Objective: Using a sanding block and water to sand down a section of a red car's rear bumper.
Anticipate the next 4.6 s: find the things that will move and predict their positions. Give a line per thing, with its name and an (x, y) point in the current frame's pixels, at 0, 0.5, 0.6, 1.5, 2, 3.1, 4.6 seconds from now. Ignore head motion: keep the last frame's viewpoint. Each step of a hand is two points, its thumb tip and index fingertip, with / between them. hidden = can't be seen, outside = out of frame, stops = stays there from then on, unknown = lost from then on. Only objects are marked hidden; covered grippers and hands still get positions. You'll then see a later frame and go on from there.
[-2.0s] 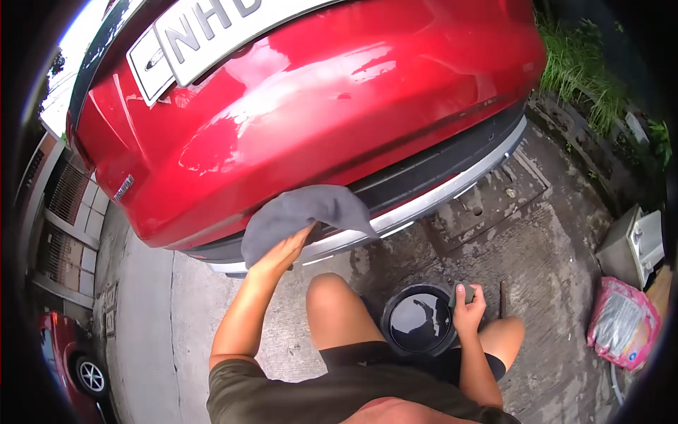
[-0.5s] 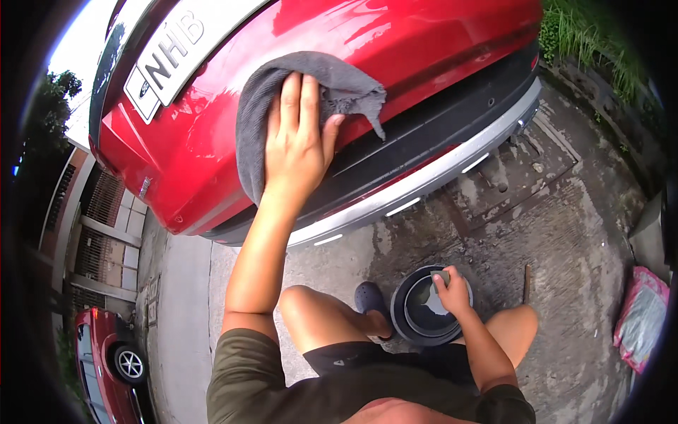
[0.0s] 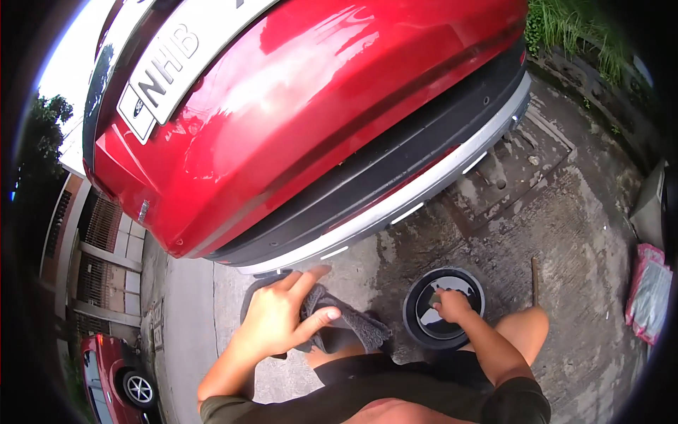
gray microfiber cloth: (318, 316) (312, 343) stops
sandpaper-wrapped sanding block: (434, 300) (428, 284) (425, 279) (402, 228) (343, 175) (322, 191) (259, 228)
left hand: (338, 313)/(323, 273) (410, 353)/(408, 342) (408, 359)/(407, 351) (408, 371)/(420, 360) (411, 348)/(418, 338) (428, 345)/(442, 338) (418, 343)/(435, 332)
right hand: (434, 306)/(437, 296) (449, 317)/(454, 309) (443, 309)/(451, 301) (391, 227)/(397, 221) (326, 165)/(337, 159) (304, 179)/(314, 183) (264, 230)/(249, 221)

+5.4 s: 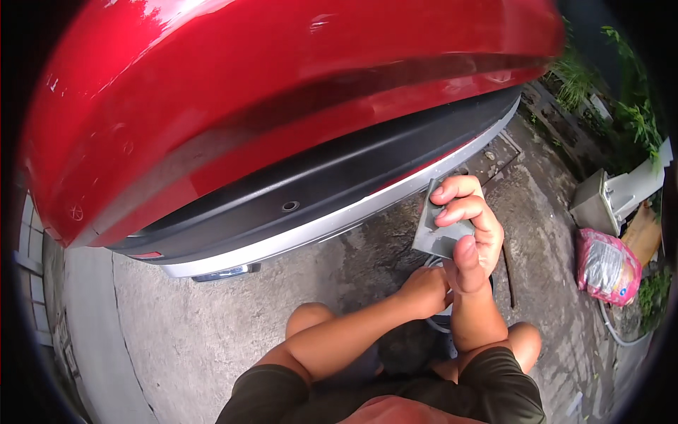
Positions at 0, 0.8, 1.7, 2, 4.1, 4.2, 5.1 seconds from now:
gray microfiber cloth: (362, 367) (362, 367) (362, 367) (362, 367) (362, 367) (366, 328) hidden
sandpaper-wrapped sanding block: (445, 217) (427, 137) (344, 164) (365, 156) (485, 120) (447, 126) (492, 103)
left hand: (458, 292)/(457, 279) (455, 309)/(458, 293) (453, 311)/(454, 297) (449, 310)/(450, 297) (368, 319)/(366, 300) (347, 338)/(346, 316) unknown
right hand: (426, 241)/(427, 212) (405, 114)/(394, 120) (327, 144)/(327, 158) (327, 143)/(327, 157) (462, 92)/(448, 101) (448, 97)/(434, 107) (479, 79)/(461, 88)

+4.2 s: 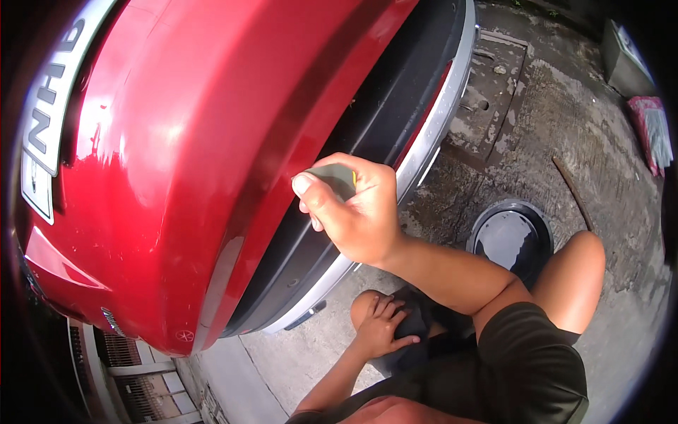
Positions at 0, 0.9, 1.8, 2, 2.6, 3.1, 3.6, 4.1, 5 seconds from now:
gray microfiber cloth: (405, 334) hidden (79, 240) (83, 237) (84, 232) (79, 236) (79, 234) (75, 236) (78, 240)
sandpaper-wrapped sanding block: (331, 183) (389, 81) (435, 94) (443, 96) (411, 54) (392, 71) (383, 83) (384, 82) (354, 127)
right hand: (308, 160)/(309, 176) (346, 80)/(339, 106) (486, 234)/(487, 232) (429, 97)/(432, 115) (384, 34)/(375, 53) (362, 61)/(359, 84) (370, 68)/(368, 69) (353, 81)/(349, 88) (343, 95)/(337, 108)

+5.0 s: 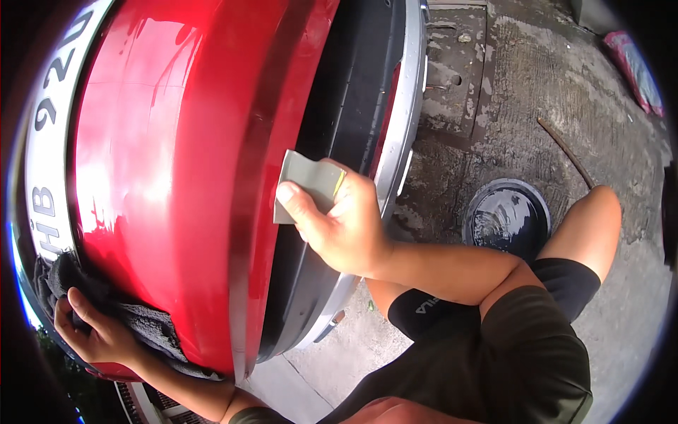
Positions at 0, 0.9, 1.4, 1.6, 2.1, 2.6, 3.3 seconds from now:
sandpaper-wrapped sanding block: (308, 188) (332, 66) (348, 29) (341, 62) (345, 42) (349, 31) (329, 70)
right hand: (288, 164)/(289, 172) (308, 70)/(304, 91) (326, 27)/(322, 51) (322, 38)/(323, 58) (329, 15)/(329, 35) (332, 11)/(329, 30) (316, 75)/(316, 96)

